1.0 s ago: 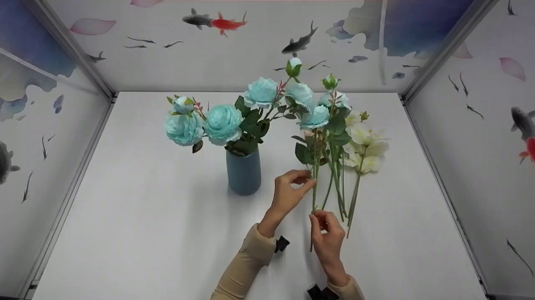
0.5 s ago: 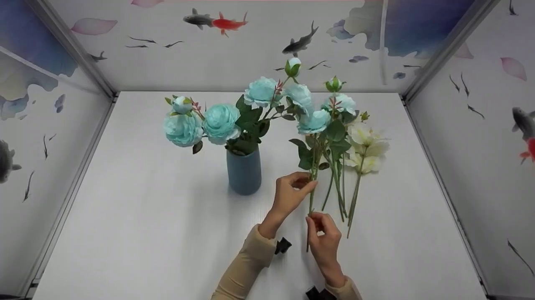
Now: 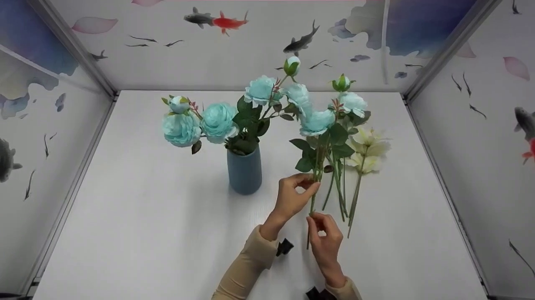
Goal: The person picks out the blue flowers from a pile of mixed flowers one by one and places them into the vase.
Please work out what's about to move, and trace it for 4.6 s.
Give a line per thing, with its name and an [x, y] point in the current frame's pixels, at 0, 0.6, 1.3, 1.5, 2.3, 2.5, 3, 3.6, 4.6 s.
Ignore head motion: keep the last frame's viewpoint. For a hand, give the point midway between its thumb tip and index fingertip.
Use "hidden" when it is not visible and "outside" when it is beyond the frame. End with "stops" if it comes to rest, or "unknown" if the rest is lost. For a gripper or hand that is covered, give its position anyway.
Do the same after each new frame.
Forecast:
light blue peony stem with two blooms and a bud: [324, 132] [332, 133] [258, 106] [249, 101] [212, 90] [200, 91] [170, 88] [213, 85] [234, 114]
left hand: [322, 183] [316, 178] [264, 153] [256, 150] [237, 138] [231, 135] [219, 123] [233, 126] [244, 147]
right hand: [312, 217] [313, 215] [307, 210] [303, 203] [278, 172] [274, 168] [269, 163] stops

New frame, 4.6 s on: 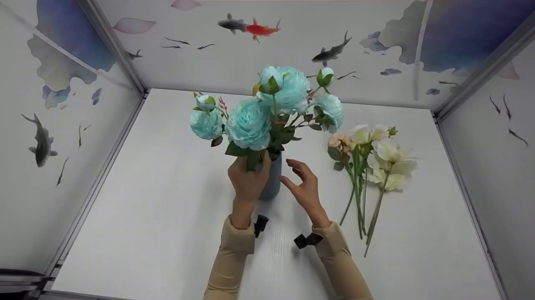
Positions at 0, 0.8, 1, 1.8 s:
light blue peony stem with two blooms and a bud: [261, 121] [265, 141] [268, 147] [270, 148]

